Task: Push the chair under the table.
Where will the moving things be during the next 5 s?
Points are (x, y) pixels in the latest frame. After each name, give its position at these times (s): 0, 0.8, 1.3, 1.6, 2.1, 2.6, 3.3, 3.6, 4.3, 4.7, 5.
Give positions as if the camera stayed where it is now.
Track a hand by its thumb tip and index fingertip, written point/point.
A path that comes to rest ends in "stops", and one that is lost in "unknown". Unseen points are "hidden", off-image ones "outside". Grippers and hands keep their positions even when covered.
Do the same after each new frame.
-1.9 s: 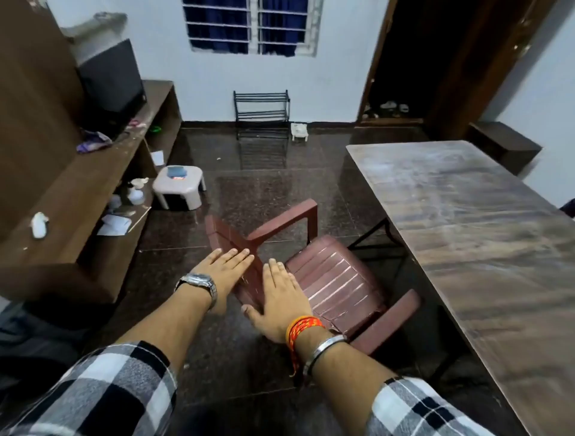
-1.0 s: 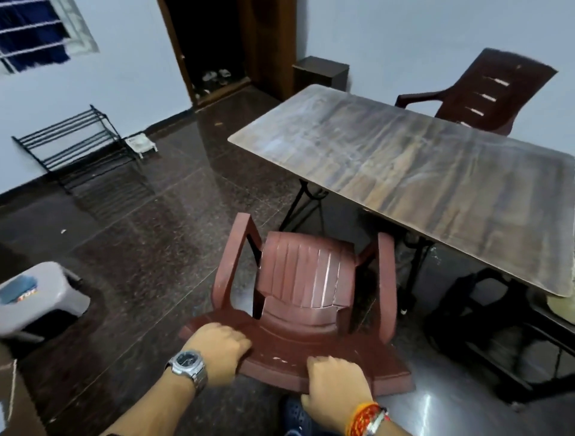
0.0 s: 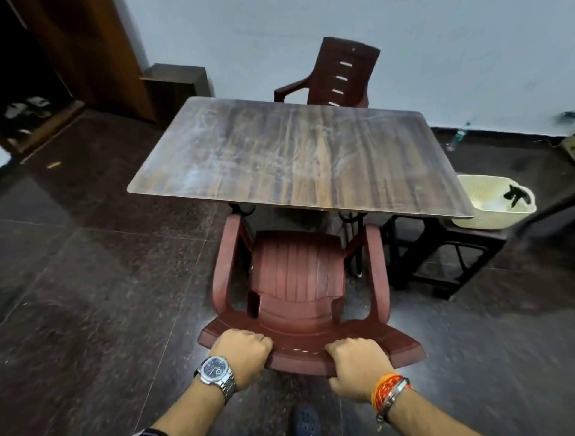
maroon plastic armchair: (296, 304) (300, 273) (301, 264) (301, 263) (303, 264) (298, 271) stops
left hand: (247, 376)/(249, 371) (260, 301)/(263, 297) (266, 283)/(268, 278) (264, 281)/(266, 277) (279, 293)/(271, 281) (219, 194)/(217, 176) (97, 57)/(85, 33) (101, 36)/(94, 16) (150, 8)/outside (211, 9)/outside (246, 7)/outside
right hand: (332, 372)/(332, 355) (326, 316)/(330, 306) (328, 296)/(331, 287) (325, 293)/(330, 285) (314, 298)/(321, 284) (240, 202)/(255, 187) (112, 66)/(127, 44) (115, 42)/(131, 25) (153, 13)/(167, 1) (214, 10)/(227, 1) (249, 7)/(262, 0)

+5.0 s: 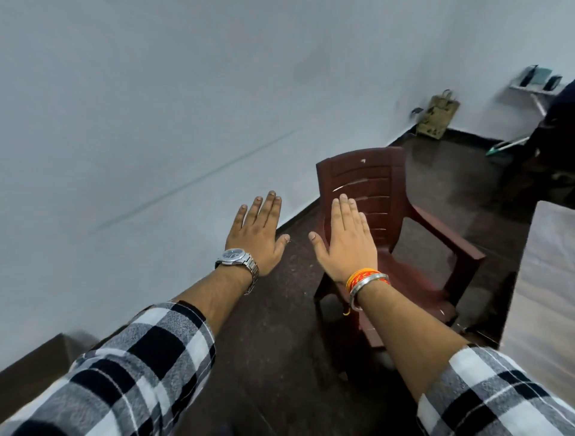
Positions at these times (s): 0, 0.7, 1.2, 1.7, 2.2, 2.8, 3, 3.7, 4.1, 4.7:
maroon plastic armchair: (388, 252) (388, 252) (388, 252) (367, 242) (377, 269) (386, 286) (398, 294) (417, 310) (422, 313) (423, 312)
left hand: (285, 230)/(275, 192) (295, 155)/(316, 134) (328, 156)/(351, 147) (352, 166)/(358, 170) (348, 186)/(354, 191) (368, 192)/(373, 193) (379, 199)/(383, 201) (403, 210)/(407, 215) stops
right hand: (314, 230)/(338, 199) (312, 150)/(337, 142) (321, 149)/(347, 148) (333, 162)/(345, 169) (341, 186)/(347, 191) (341, 210)/(347, 214) (347, 218)/(345, 221) (372, 234)/(378, 240) (362, 243)/(369, 240) (362, 242)/(371, 240)

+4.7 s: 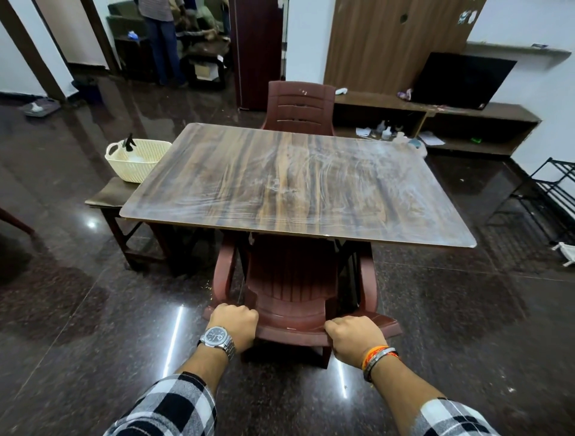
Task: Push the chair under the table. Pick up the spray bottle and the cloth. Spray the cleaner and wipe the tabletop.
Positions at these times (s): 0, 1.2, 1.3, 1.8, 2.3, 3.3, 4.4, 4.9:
white spray bottle with black nozzle: (132, 153) (132, 153) (132, 153) (132, 153) (132, 153) (127, 145) (157, 142) (160, 142)
green checkered cloth: hidden (158, 167) (158, 167) (158, 167) (158, 167) (143, 150) (207, 143) (201, 149)
left hand: (247, 325)/(246, 320) (70, 192)/(59, 183) (74, 181)/(55, 168) (89, 116)/(82, 108) (120, 129)/(113, 117) (136, 135)/(133, 137) (184, 117)/(180, 127) (188, 120)/(184, 130)
right hand: (344, 358)/(340, 344) (104, 218)/(117, 203) (91, 213)/(104, 198) (114, 131)/(122, 117) (128, 127)/(136, 115) (138, 143)/(145, 146) (204, 132)/(206, 134) (198, 137)/(202, 138)

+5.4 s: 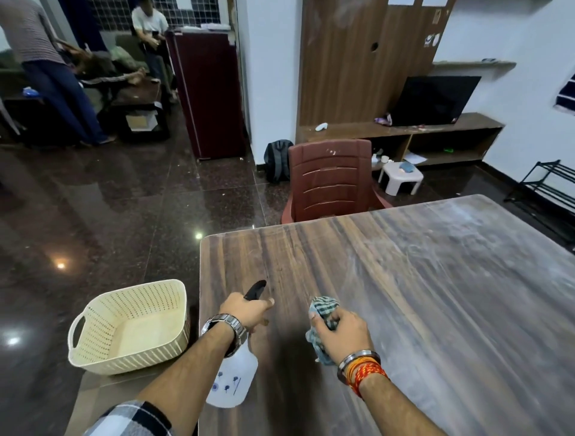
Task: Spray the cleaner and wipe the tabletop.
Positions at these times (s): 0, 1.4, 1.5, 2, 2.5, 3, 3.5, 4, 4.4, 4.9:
white spray bottle with black nozzle: (234, 364) (261, 346) (256, 348) (221, 327) (213, 313) (215, 320) (240, 343) (239, 394) (240, 399) (207, 431)
green checkered cloth: (322, 327) (338, 302) (334, 299) (218, 261) (300, 227) (295, 231) (259, 283) (330, 263) (271, 330) (245, 286)
left hand: (270, 298)/(259, 311) (286, 274)/(275, 287) (286, 274)/(276, 288) (245, 254)/(240, 266) (233, 244)/(229, 258) (235, 253)/(233, 266) (269, 274)/(262, 286) (266, 311)/(265, 315) (262, 309)/(254, 321) (218, 340)/(212, 352)
right hand: (314, 311)/(325, 325) (335, 310)/(328, 299) (330, 310)/(321, 296) (228, 263)/(218, 269) (284, 230)/(291, 222) (289, 239)/(290, 228) (250, 312)/(242, 302) (319, 274)/(320, 265) (259, 357)/(257, 352) (228, 299)/(224, 286)

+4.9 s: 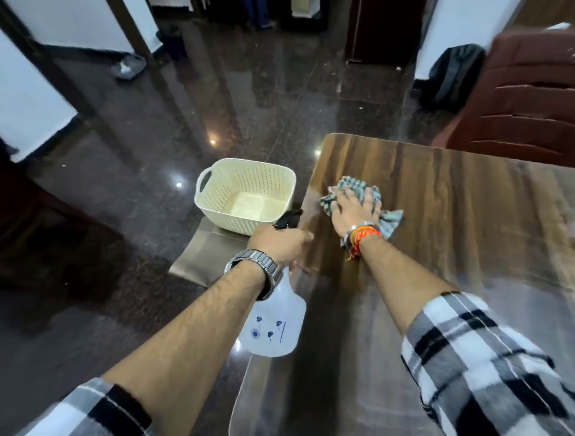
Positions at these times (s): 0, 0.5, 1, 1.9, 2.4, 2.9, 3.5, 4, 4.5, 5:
white spray bottle with black nozzle: (274, 310) (272, 337) (273, 391) outside outside outside outside outside outside outside
green checkered cloth: (358, 200) (322, 319) (364, 282) (396, 354) (357, 370) outside outside (433, 435) (421, 402) outside
left hand: (312, 235)/(303, 244) (315, 265)/(312, 272) (338, 309)/(328, 317) (382, 338)/(378, 368) outside outside outside outside outside outside
right hand: (334, 204)/(335, 190) (270, 361)/(265, 318) (336, 302)/(337, 280) (372, 389)/(369, 351) (318, 409)/(336, 369) outside outside unknown

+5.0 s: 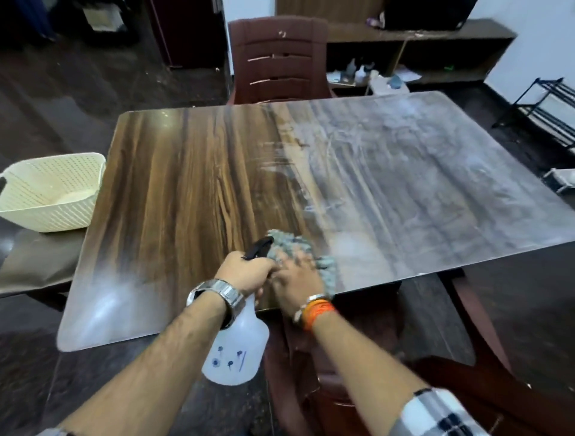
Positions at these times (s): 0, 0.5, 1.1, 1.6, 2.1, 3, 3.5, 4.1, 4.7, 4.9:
white spray bottle with black nozzle: (238, 340) (371, 340) (409, 344) (536, 310) outside (495, 270) (503, 260) (537, 261) outside (574, 213)
green checkered cloth: (299, 254) (474, 231) (416, 230) (465, 237) (518, 216) (359, 238) (334, 181) (389, 168) (436, 191) (401, 188)
left hand: (281, 266)/(272, 275) (387, 262)/(385, 270) (413, 260)/(409, 272) (518, 242)/(522, 251) (555, 222)/(560, 229) (434, 223)/(444, 230) (444, 230)/(455, 232) (475, 222)/(488, 231) (515, 197)/(527, 201) (523, 196)/(531, 205)
right hand: (277, 280)/(275, 276) (457, 241)/(458, 225) (412, 248)/(399, 232) (465, 263)/(444, 258) (521, 238)/(497, 228) (383, 260)/(357, 260) (339, 197)/(320, 194) (394, 183)/(377, 179) (454, 199)/(434, 206) (412, 200)/(392, 197)

